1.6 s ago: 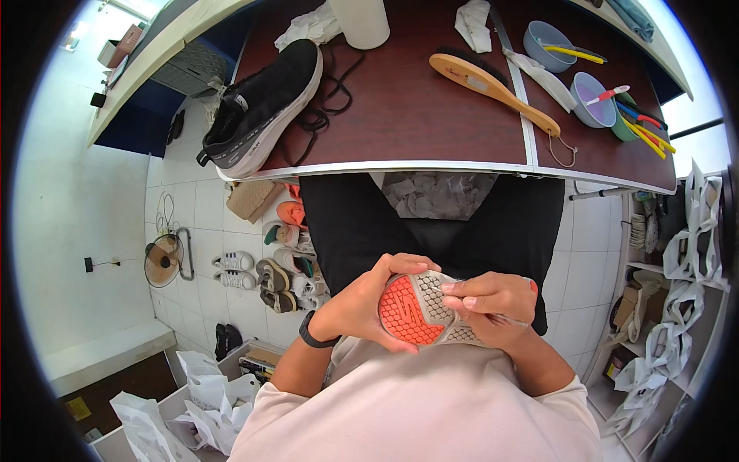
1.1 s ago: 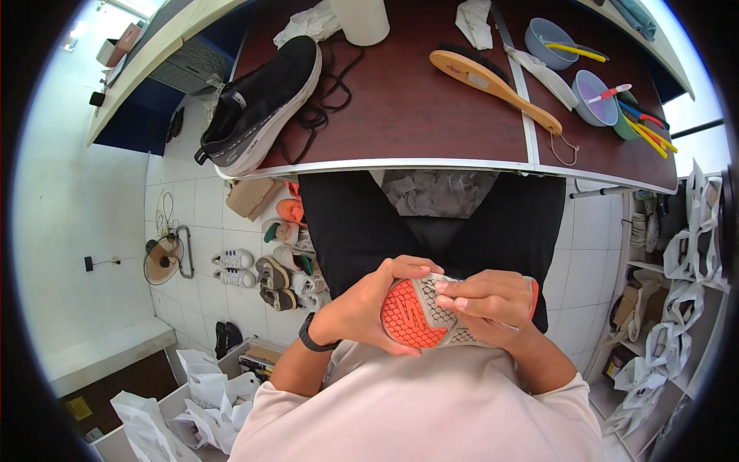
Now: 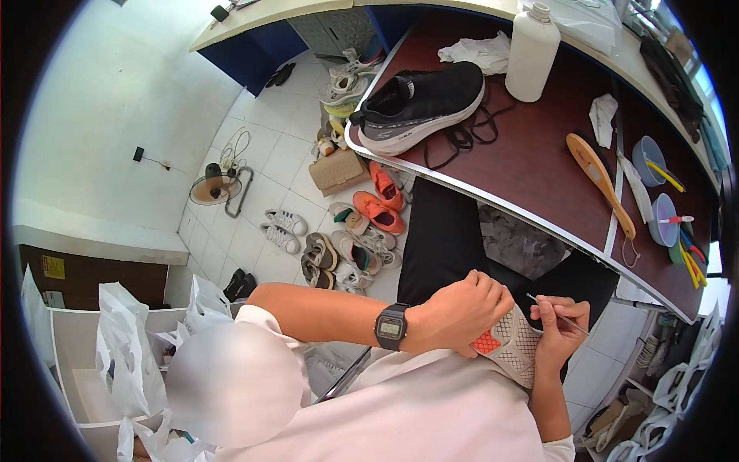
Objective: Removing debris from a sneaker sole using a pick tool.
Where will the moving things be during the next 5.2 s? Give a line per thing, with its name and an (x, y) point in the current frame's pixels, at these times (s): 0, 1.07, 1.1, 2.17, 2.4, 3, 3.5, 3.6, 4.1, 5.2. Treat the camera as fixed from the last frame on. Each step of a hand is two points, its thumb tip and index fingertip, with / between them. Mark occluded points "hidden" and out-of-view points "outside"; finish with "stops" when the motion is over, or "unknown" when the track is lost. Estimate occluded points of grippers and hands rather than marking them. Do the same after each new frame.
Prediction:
thin metal pick tool: (558, 315) (535, 345) (536, 341) (543, 336) (544, 327) (545, 318) (538, 341) (536, 347) (537, 352) (536, 353)
left hand: (467, 347)/(496, 291) (461, 367)/(504, 298) (461, 367)/(503, 298) (463, 364)/(500, 295) (463, 362)/(499, 293) (463, 361)/(498, 290) (458, 366)/(498, 298) (459, 367)/(498, 298) unknown
right hand: (543, 304)/(558, 311) (512, 318)/(528, 323) (512, 317)/(528, 320) (514, 321)/(529, 322) (512, 316)/(528, 318) (520, 306)/(534, 312) (509, 327)/(522, 330) (508, 329)/(521, 331) stops

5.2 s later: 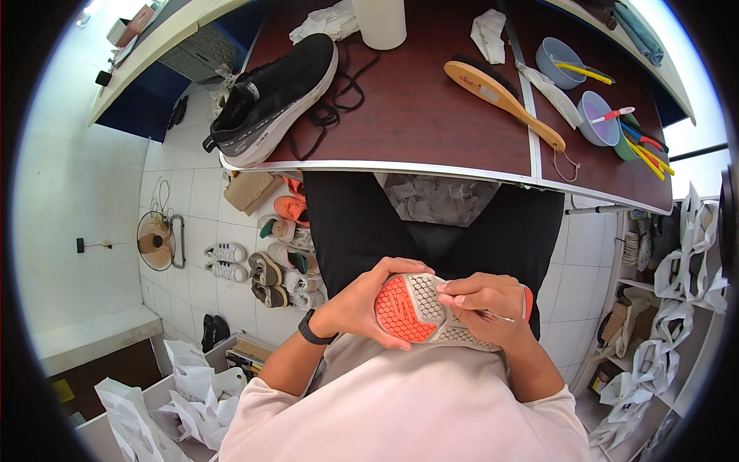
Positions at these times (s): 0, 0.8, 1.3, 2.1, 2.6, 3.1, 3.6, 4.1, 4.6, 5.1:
thin metal pick tool: (485, 313) (482, 318) (480, 319) (478, 322) (483, 264) (485, 258) (486, 290) (486, 280) stops
right hand: (442, 301)/(459, 302) (438, 304)/(451, 302) (437, 298)/(452, 304) (443, 302)/(467, 311) (448, 275)/(477, 270) (452, 263)/(479, 260) (446, 281)/(470, 286) (448, 275)/(468, 276) stops

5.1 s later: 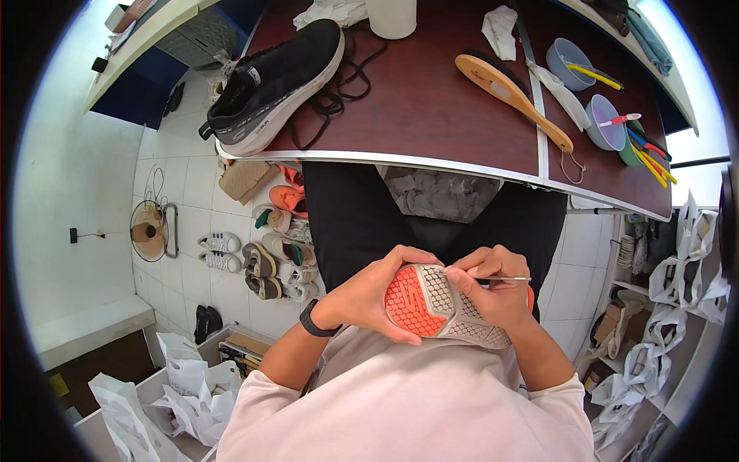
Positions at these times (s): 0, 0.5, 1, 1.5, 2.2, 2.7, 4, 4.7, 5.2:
sneaker with orange and beige sole: (451, 305) (450, 307) (454, 306) (452, 305) (459, 319) hidden (455, 314) hidden hidden
thin metal pick tool: (490, 278) (488, 288) (490, 263) (494, 274) (499, 286) (504, 299) (501, 291) (496, 293) (494, 292)
left hand: (418, 345)/(431, 261) (417, 347)/(431, 262) (417, 347)/(428, 262) (417, 347)/(430, 261) (432, 359)/(438, 270) unknown
right hand: (449, 273)/(474, 279) (442, 279)/(466, 282) (441, 268)/(466, 270) (448, 274)/(473, 277) (454, 280)/(482, 285) (463, 290)/(488, 292) (454, 280)/(479, 284) (450, 280)/(475, 284) (447, 283)/(472, 287)

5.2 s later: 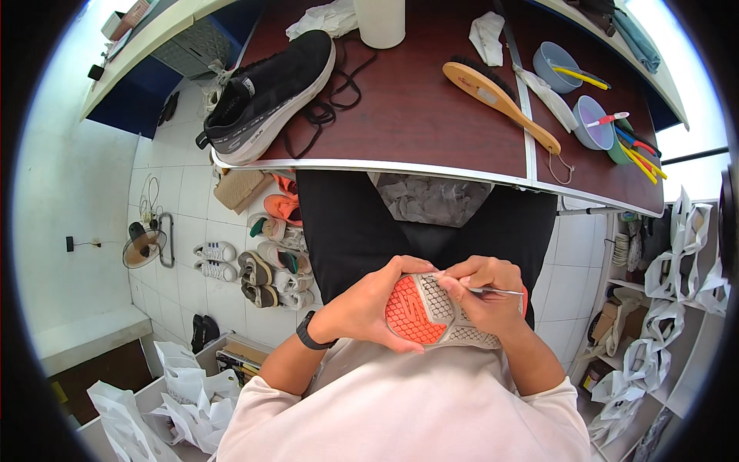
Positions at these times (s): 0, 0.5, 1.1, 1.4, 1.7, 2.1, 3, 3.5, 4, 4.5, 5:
sneaker with orange and beige sole: hidden (448, 314) (450, 310) (450, 292) (455, 287) (454, 280) (455, 315) (448, 304) (281, 354) (230, 343) (246, 340)
thin metal pick tool: (480, 289) (482, 296) (486, 292) (526, 215) (486, 155) (482, 67) stops
wooden shoe brush: (500, 102) (500, 102) (500, 102) (500, 102) (500, 102) (488, 94) (440, 284) (462, 257) (452, 246) (421, 260) (502, 305)
right hand: (440, 285)/(464, 289) (439, 282)/(464, 289) (441, 280)/(462, 286) (497, 205)/(512, 199) (471, 166)/(480, 136) (500, 117)/(505, 97) (484, 280)/(467, 245) (495, 288)/(480, 249) (473, 279)/(461, 249) (445, 297)/(430, 268) (533, 307)/(518, 294)

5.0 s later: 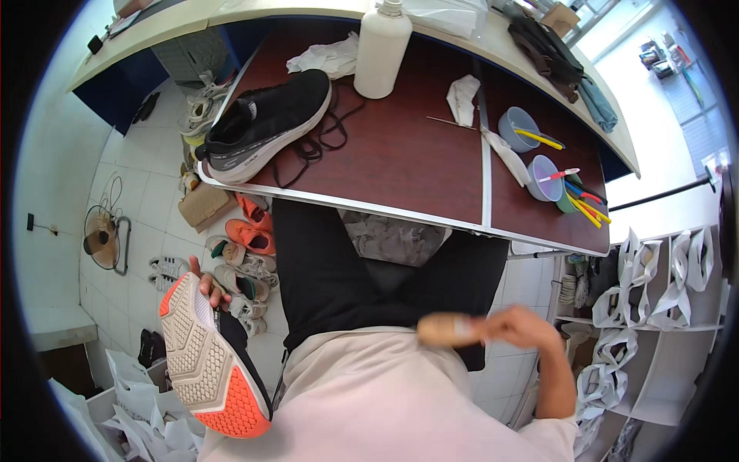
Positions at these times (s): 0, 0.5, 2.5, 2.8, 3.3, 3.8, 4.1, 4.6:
sneaker with orange and beige sole: (211, 360) (260, 326) (348, 318) (385, 316) (379, 309) (387, 282) (384, 278) (386, 273)
thin metal pick tool: (451, 122) (451, 122) (451, 122) (451, 122) (433, 127) (443, 194) (449, 261) (446, 288)
wooden shoe brush: (457, 330) (437, 294) (441, 180) (430, 157) stops
left hand: (183, 294)/(194, 257) (210, 289)/(239, 239) (291, 345)/(305, 256) (352, 352)/(366, 256) (343, 353)/(354, 259) (356, 300)/(357, 237) (349, 264)/(351, 219) (350, 266)/(357, 222)
right hand: (485, 333)/(471, 322) (441, 327)/(447, 301) (446, 206)/(446, 178) (440, 152)/(441, 135) (439, 128)/(439, 124) (475, 232)/(468, 216) (413, 285)/(407, 279) (395, 315)/(412, 302)

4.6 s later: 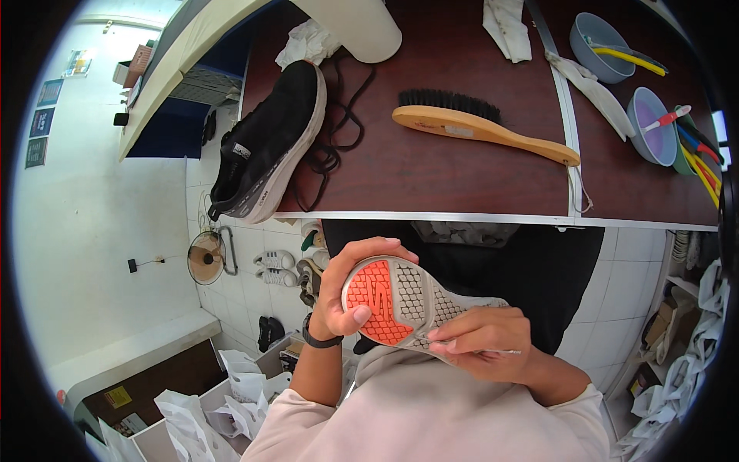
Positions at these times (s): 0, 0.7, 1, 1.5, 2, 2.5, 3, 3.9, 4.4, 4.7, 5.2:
sneaker with orange and beige sole: (423, 310) (421, 311) (423, 311) (424, 312) (425, 314) (423, 314) (422, 322) (427, 324) (460, 328) (436, 320) (441, 314)
thin metal pick tool: (479, 351) (482, 329) (478, 341) (477, 338) (483, 341) (504, 318) (522, 297) (505, 312) (497, 318) (462, 317) (489, 329)
left hand: (371, 312)/(392, 241) (374, 312)/(392, 245) (376, 313)/(392, 244) (380, 312)/(393, 244) (379, 315)/(393, 245) (373, 307)/(390, 244) (370, 366)/(374, 247) (384, 285)/(440, 263) (451, 301)/(456, 255) (443, 252)/(473, 260) (418, 274)/(454, 241)
right hand: (436, 352)/(450, 347) (450, 332)/(460, 328) (443, 344)/(454, 340) (444, 338)/(459, 335) (443, 341)/(460, 336) (468, 313)/(484, 312) (501, 292)/(505, 289) (474, 345)/(438, 327) (497, 341)/(477, 283) (493, 329)/(437, 312) (476, 332)/(465, 322)

